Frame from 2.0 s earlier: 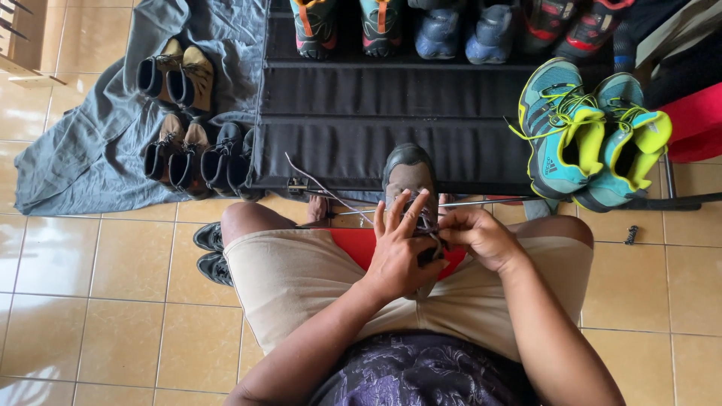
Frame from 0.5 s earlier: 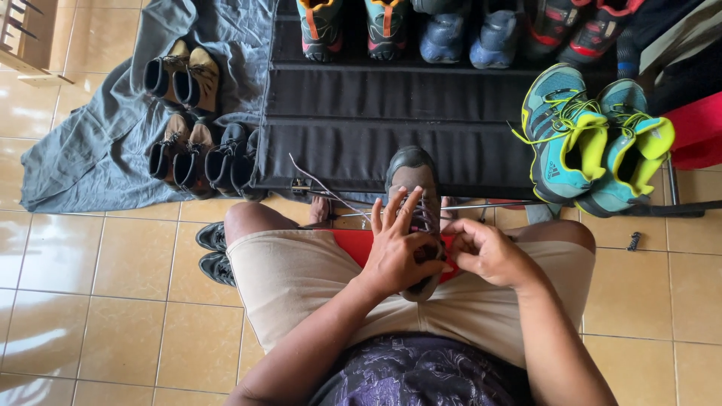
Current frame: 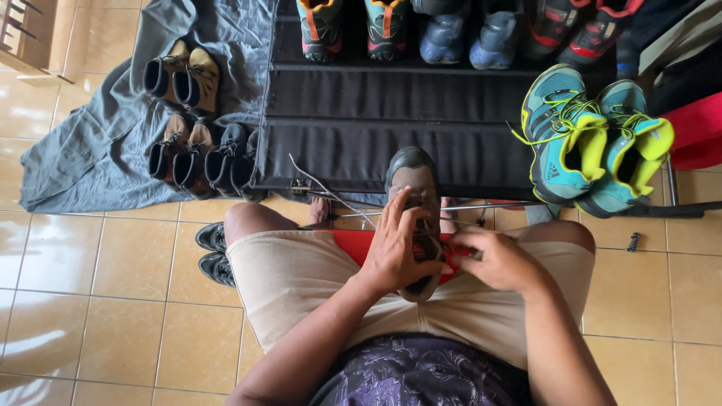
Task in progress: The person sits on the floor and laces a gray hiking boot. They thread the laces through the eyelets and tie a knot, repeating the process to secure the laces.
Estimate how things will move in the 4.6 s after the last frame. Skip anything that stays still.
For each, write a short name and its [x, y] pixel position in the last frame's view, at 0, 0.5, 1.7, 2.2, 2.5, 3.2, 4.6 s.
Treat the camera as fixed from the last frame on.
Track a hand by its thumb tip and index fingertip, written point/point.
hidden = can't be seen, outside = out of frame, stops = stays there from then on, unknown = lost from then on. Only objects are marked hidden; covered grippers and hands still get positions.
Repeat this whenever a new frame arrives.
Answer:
gray-purple shoelace: [431, 231] [433, 231] [393, 215] [396, 219] [391, 212] [392, 231] [391, 235]
left hand: [450, 275]/[429, 214] [447, 279]/[428, 203] [363, 186]/[363, 175] [363, 176]/[364, 164] [383, 224]/[374, 222] [413, 268]/[396, 258] [412, 264]/[394, 257]
right hand: [445, 259]/[439, 246] [474, 249]/[462, 238] [421, 252]/[412, 243] [395, 261]/[397, 263] [404, 231]/[401, 230] [394, 233]/[383, 229] [393, 239]/[375, 228]

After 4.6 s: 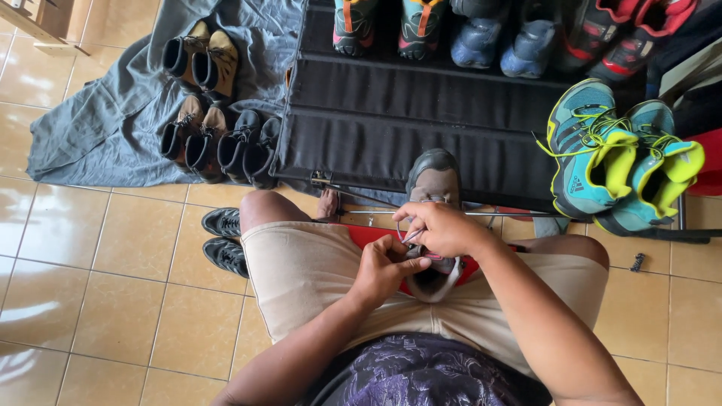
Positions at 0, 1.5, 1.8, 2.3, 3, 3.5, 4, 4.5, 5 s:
gray-purple shoelace: [411, 235] [410, 228] [423, 221] [407, 226] [423, 221] [426, 223] [432, 230] [431, 230] [438, 225]
left hand: [428, 265]/[409, 256] [369, 236]/[375, 245] [314, 216]/[318, 226] [258, 182]/[267, 187] [405, 245]/[398, 242] [385, 265]/[387, 235] [404, 276]/[409, 262] [405, 252]/[394, 237] [434, 269]/[440, 259]
right hand: [413, 239]/[395, 226] [412, 220]/[404, 199] [446, 205]/[448, 179] [421, 260]/[420, 210] [431, 248]/[429, 246] [413, 286]/[432, 235] [461, 248]/[448, 243] [450, 285]/[450, 272] [465, 283]/[456, 277]

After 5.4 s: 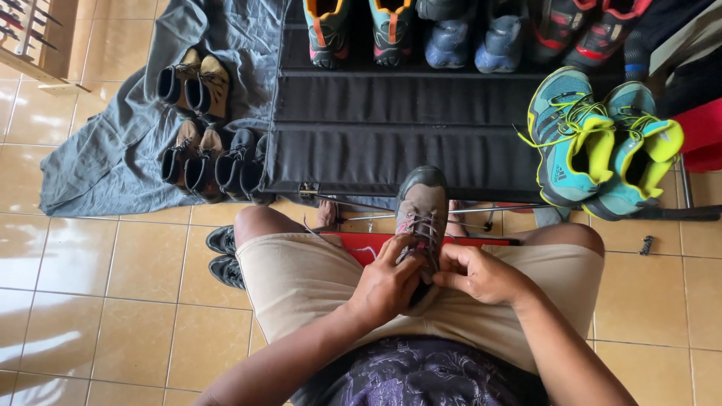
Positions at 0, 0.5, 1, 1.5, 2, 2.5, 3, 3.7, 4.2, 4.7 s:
gray-purple shoelace: [423, 228] [441, 248] [444, 229] [429, 243] [413, 264] [412, 265] [410, 266] [408, 257] [400, 251] [401, 249]
left hand: [419, 270]/[424, 261] [444, 276]/[446, 243] [419, 258]/[415, 256] [408, 287]/[399, 258] [406, 285]/[398, 262] [405, 283]/[396, 264] [402, 283]/[392, 265] [403, 279]/[394, 269] [367, 259]/[363, 260] [316, 268]/[313, 252]
right hand: [428, 280]/[440, 278] [467, 255]/[460, 262] [505, 216]/[510, 223] [443, 209]/[447, 216] [401, 252]/[406, 254] [397, 258]/[387, 251] [393, 258]/[385, 259] [400, 261]/[386, 248] [404, 256]/[391, 249] [413, 291]/[421, 269]

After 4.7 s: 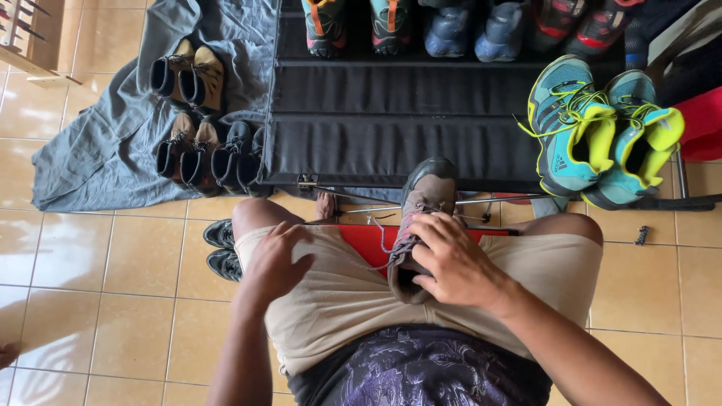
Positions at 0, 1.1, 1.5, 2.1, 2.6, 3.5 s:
gray hiking boot: [422, 229] [428, 228] [429, 224] [431, 195] [426, 203] [427, 203]
gray-purple shoelace: [399, 239] [437, 220] [449, 221] [461, 170] [433, 196] [438, 202]
left hand: [314, 258]/[311, 243] [427, 240]/[430, 216] [429, 270]/[446, 244] [413, 202]/[425, 192] [439, 242]/[442, 231] [434, 240]/[444, 230]
right hand: [412, 281]/[420, 259] [426, 233]/[419, 196] [485, 217]/[478, 215] [538, 198]/[538, 196] [449, 215]/[447, 212] [451, 229]/[457, 223]

